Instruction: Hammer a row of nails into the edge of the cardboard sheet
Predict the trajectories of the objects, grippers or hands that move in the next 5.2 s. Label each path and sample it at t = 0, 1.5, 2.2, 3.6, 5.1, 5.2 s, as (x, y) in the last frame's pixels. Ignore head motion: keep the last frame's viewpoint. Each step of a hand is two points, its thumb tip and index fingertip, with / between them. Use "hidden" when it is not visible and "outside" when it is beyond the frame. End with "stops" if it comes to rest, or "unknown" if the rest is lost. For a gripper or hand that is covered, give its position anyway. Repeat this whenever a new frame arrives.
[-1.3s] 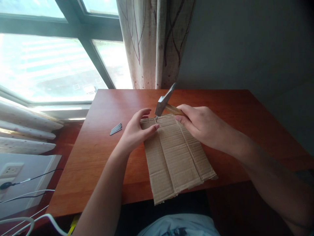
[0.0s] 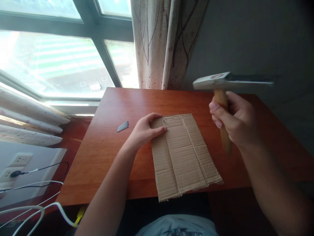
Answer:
hammer with wooden handle: (221, 98) (279, 107) (278, 107) (278, 109) (209, 109) (200, 109)
small steel nail: hidden hidden (135, 117) (166, 117) stops
left hand: (167, 129)/(163, 119) (125, 128)/(123, 130) (138, 120)/(135, 118) (165, 117)/(165, 116) (166, 118)/(167, 118) (165, 119)/(167, 118)
right hand: (212, 103)/(217, 111) (260, 109)/(251, 127) (260, 107)/(251, 127) (258, 107)/(251, 126) (206, 117)/(211, 126) (201, 116)/(210, 126)

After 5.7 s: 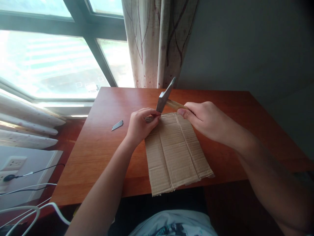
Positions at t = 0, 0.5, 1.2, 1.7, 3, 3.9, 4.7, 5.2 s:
hammer with wooden handle: (174, 105) (175, 106) (175, 108) (176, 105) (178, 107) (172, 113) (229, 93) (248, 103)
left hand: (158, 117)/(160, 117) (163, 121)/(162, 116) (164, 125)/(162, 119) (164, 126)/(162, 119) (160, 123)/(161, 117) (159, 124)/(160, 120) (140, 110)/(139, 107) (119, 127)/(119, 127)
right hand: (178, 111)/(194, 120) (178, 114)/(192, 123) (179, 114)/(195, 124) (178, 112)/(194, 123) (181, 113)/(194, 124) (176, 118)/(189, 127) (213, 98)/(218, 113) (232, 107)/(226, 119)

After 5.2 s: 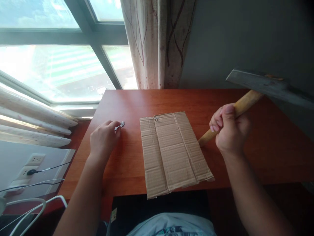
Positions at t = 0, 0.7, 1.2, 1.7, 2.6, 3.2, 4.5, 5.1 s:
hammer with wooden handle: (247, 102) (251, 100) (245, 101) (251, 103) (251, 102) (201, 103) (170, 108) (173, 105)
small steel nail: hidden hidden (120, 124) (159, 111) (160, 116) (161, 116) (159, 117) (160, 119)
left hand: (120, 128)/(120, 127) (121, 127)/(120, 130) (123, 124)/(122, 125) (158, 113)/(156, 111) (158, 117)/(159, 115) (159, 117)/(161, 118) (158, 117)/(161, 118) (161, 126)/(161, 119)
right hand: (229, 105)/(225, 119) (231, 105)/(228, 120) (228, 106)/(223, 119) (229, 107)/(227, 120) (230, 107)/(228, 121) (199, 109)/(201, 121) (173, 113)/(192, 125) (176, 111)/(193, 124)

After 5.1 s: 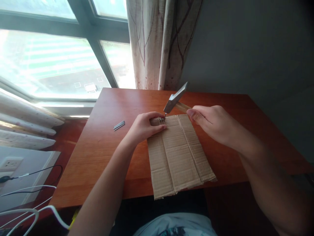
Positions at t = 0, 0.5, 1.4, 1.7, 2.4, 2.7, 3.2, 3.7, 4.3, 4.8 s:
hammer with wooden handle: (183, 107) (182, 107) (180, 111) (179, 113) (221, 99) (240, 97) (243, 107) (248, 108) (251, 110) (251, 110)
small steel nail: hidden hidden hidden hidden hidden hidden hidden hidden (123, 127) (156, 113)
left hand: (166, 127)/(165, 120) (166, 127)/(165, 120) (166, 127)/(164, 121) (166, 127)/(165, 120) (166, 127)/(164, 120) (166, 126)/(165, 118) (139, 110)/(139, 106) (122, 127)/(121, 128) (123, 129)/(123, 129) (159, 117)/(155, 113)
right hand: (187, 112)/(201, 125) (186, 112)/(199, 125) (183, 115)/(196, 128) (182, 117)/(193, 129) (207, 103)/(215, 114) (225, 97)/(223, 114) (223, 108)/(217, 116) (228, 107)/(225, 120) (230, 108)/(227, 121) (227, 109)/(225, 122)

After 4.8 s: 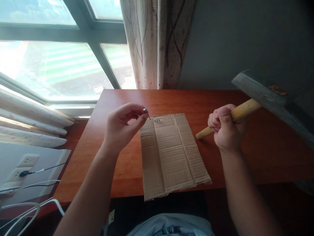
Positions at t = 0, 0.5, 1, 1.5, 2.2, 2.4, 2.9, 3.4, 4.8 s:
hammer with wooden handle: (246, 109) (251, 107) (250, 108) (249, 108) (241, 107) (204, 110) (179, 105) (177, 107) (175, 112)
small steel nail: (147, 113) (161, 114) (162, 116) (161, 116) (162, 117) (162, 117) (161, 117) (161, 118) (161, 120)
left hand: (149, 117)/(146, 114) (161, 116)/(161, 114) (161, 118)/(161, 117) (161, 118)/(161, 116) (161, 118)/(161, 118) (161, 118)/(162, 118) (161, 118)/(163, 118) (160, 118)/(162, 118) (162, 126)/(162, 119)
right hand: (220, 108)/(220, 122) (224, 107)/(223, 120) (224, 107)/(223, 121) (223, 108)/(223, 122) (217, 107)/(216, 120) (193, 115)/(196, 120) (177, 113)/(196, 123) (175, 116)/(196, 124) (179, 120)/(192, 128)

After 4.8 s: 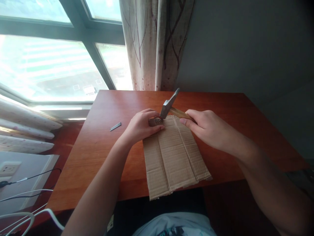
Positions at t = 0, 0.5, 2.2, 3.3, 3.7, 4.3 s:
hammer with wooden handle: (178, 113) (176, 113) (217, 96) (237, 104) (240, 104) (241, 104)
left hand: (164, 127)/(163, 120) (163, 127)/(163, 121) (162, 122)/(160, 117) (118, 127)/(117, 127) (119, 128)/(116, 131) (120, 127)/(117, 130)
right hand: (181, 120)/(194, 128) (180, 120)/(192, 127) (203, 100)/(209, 113) (219, 105)/(221, 121) (222, 105)/(224, 121) (223, 105)/(225, 121)

